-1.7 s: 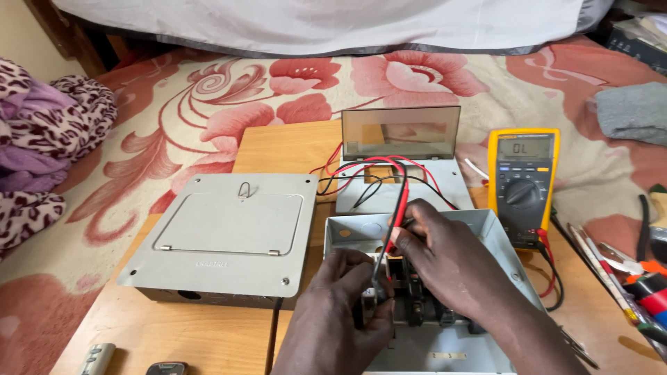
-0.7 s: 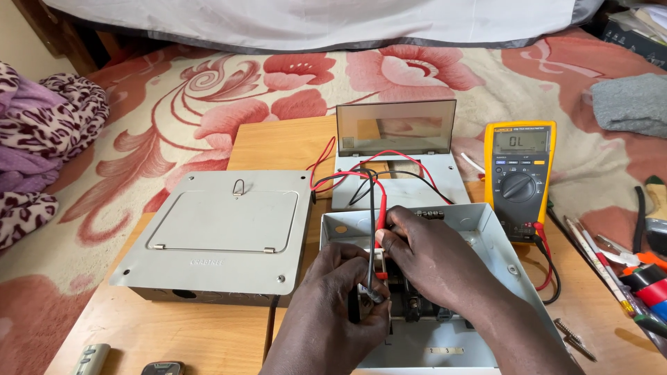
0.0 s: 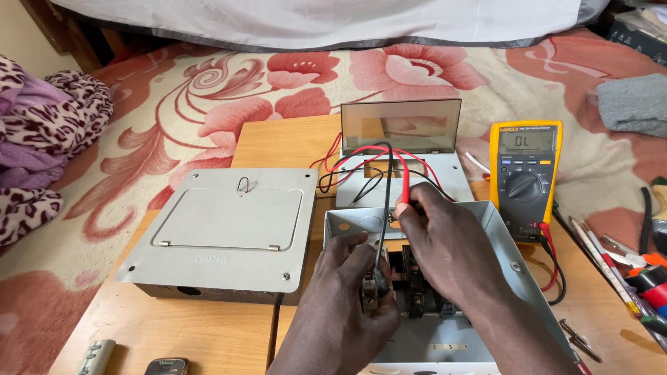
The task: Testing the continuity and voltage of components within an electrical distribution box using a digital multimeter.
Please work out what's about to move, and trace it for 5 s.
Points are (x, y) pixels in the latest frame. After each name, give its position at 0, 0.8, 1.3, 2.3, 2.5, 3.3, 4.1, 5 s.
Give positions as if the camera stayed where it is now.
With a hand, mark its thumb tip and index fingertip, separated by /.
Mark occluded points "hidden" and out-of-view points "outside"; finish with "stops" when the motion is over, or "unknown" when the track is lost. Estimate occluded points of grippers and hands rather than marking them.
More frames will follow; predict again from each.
red multimeter probe: (404, 203) (442, 207) (450, 195) (506, 228) (505, 224) (533, 199) stops
black multimeter probe: (378, 279) (379, 268) (395, 288) (342, 242) (337, 237) (323, 235) (313, 240) (316, 231)
open grey distribution box with breakers: (431, 292) (431, 292) (431, 292) (430, 286) (427, 282) (424, 244) (423, 240) (421, 237)
left hand: (382, 301)/(379, 274) (394, 290)/(412, 270) (392, 307)/(400, 296) (332, 260)/(321, 258) (333, 252)/(316, 260) (323, 234)/(321, 240) (320, 236)/(308, 243) (323, 222)/(314, 237)
right hand: (402, 208)/(416, 223) (428, 217)/(444, 224) (435, 188)/(446, 214) (496, 229)/(507, 240) (490, 218)/(504, 240) (518, 175)/(528, 204) (524, 171)/(530, 188) (522, 168)/(529, 187)

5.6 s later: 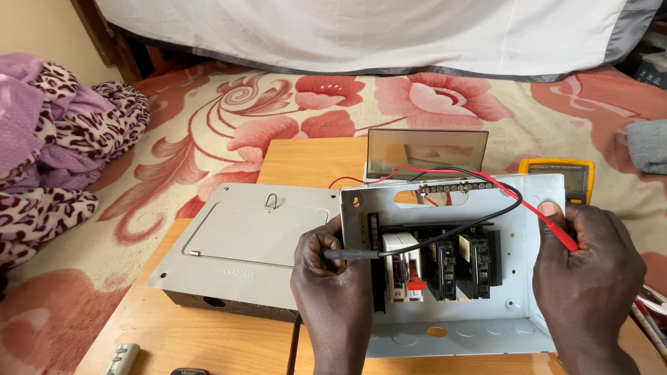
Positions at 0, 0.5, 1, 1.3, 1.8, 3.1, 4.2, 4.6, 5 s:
red multimeter probe: (563, 236) (561, 232) (571, 230) (565, 236) (551, 244) (425, 291) (435, 301) (435, 299) (436, 295)
black multimeter probe: (347, 254) (348, 250) (361, 252) (373, 254) (376, 264) (366, 243) (373, 244) (377, 246) (382, 248)
open grey distribution box with breakers: (450, 269) (450, 267) (462, 273) (469, 287) (476, 301) (478, 313) stops
left hand: (357, 245)/(340, 266) (354, 247)/(335, 267) (360, 260)/(347, 272) (363, 273)/(359, 279) (363, 283)/(370, 279) (388, 245)/(382, 253) (391, 249)/(378, 265) (395, 252)/(379, 270) (398, 257)/(382, 268)
right hand: (550, 206)/(558, 223) (546, 205)/(555, 226) (550, 216)/(560, 223) (541, 224)/(549, 245) (529, 237)/(549, 272) (431, 272)/(428, 282) (406, 308)/(433, 325) (406, 304)/(426, 329) (407, 302)/(427, 326)

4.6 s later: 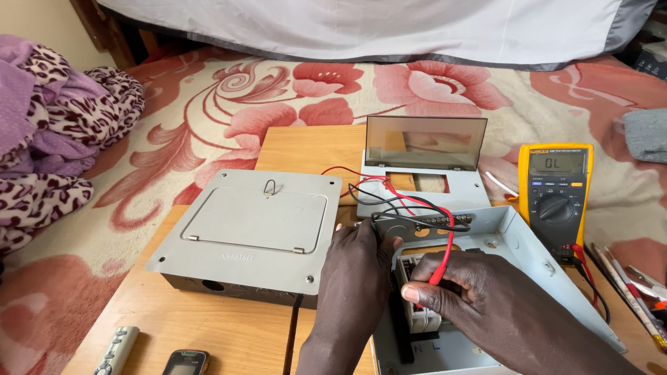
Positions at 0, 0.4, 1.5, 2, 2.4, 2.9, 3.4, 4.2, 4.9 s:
red multimeter probe: (434, 280) (435, 277) (421, 263) (421, 265) (461, 277) (431, 244) (409, 225) (370, 220) (370, 223)
black multimeter probe: (376, 230) (381, 231) (367, 220) (367, 217) (344, 211) (437, 280) (427, 272) (479, 240) (432, 273)
left hand: (394, 236)/(378, 254) (397, 241)/(381, 251) (383, 215)/(383, 244) (383, 214)/(386, 243) (349, 200)/(366, 235) (438, 251)/(421, 250) (412, 231)/(402, 245) (380, 226)/(377, 238) (380, 230)/(373, 241)
right hand: (405, 286)/(424, 310) (406, 283)/(426, 307) (426, 241)/(420, 255) (424, 242)/(421, 258) (447, 220)/(445, 272) (433, 226)/(421, 243) (428, 232)/(407, 221) (433, 244)/(429, 249) (431, 279)/(403, 254)

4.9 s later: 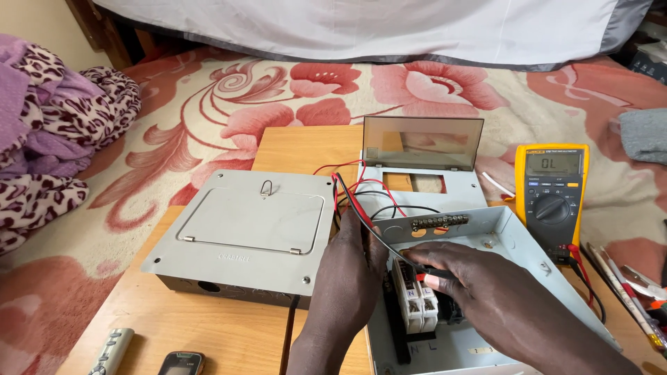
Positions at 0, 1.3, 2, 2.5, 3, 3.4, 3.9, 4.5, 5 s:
red multimeter probe: (368, 222) (378, 224) (378, 233) (382, 235) stops
black multimeter probe: (429, 272) (450, 279) (435, 286) (440, 282) stops
left hand: (378, 229)/(371, 240) (385, 238)/(375, 252) (386, 246)/(373, 253) (386, 248)/(379, 250) (386, 247)/(379, 253) (387, 247)/(380, 253) (388, 248)/(378, 251) (393, 250)/(381, 256) (392, 250)/(376, 260)
right hand: (429, 278)/(401, 253) (444, 243)/(438, 275) (395, 291)/(444, 311) (402, 283)/(441, 309) (404, 281)/(440, 305) (405, 281)/(446, 301) (405, 281)/(441, 307) (412, 287)/(429, 300) (413, 286)/(431, 304)

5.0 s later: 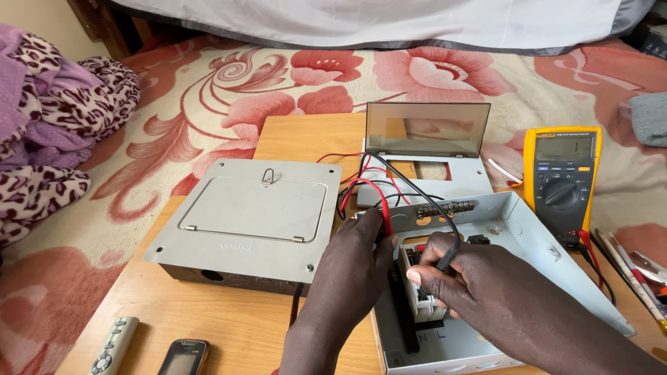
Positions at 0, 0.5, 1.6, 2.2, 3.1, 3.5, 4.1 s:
black multimeter probe: (442, 265) (439, 270) (441, 285) stops
right hand: (416, 273)/(434, 291) (421, 287)/(425, 293) (430, 315)/(420, 255) (421, 317)/(419, 248) (414, 323)/(434, 270) (432, 298)/(423, 267) (449, 283)/(411, 239)

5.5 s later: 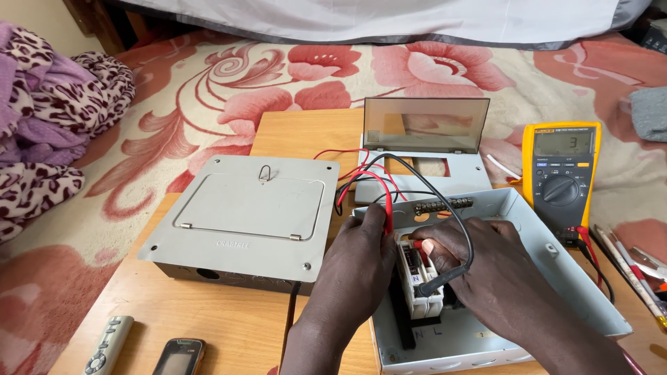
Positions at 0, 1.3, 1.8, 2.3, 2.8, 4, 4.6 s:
right hand: (437, 250)/(410, 242) (435, 245)/(413, 241) (438, 250)/(414, 240) (434, 246)/(413, 243) (434, 246)/(413, 242) (439, 261)/(444, 279) (433, 297)/(416, 290)

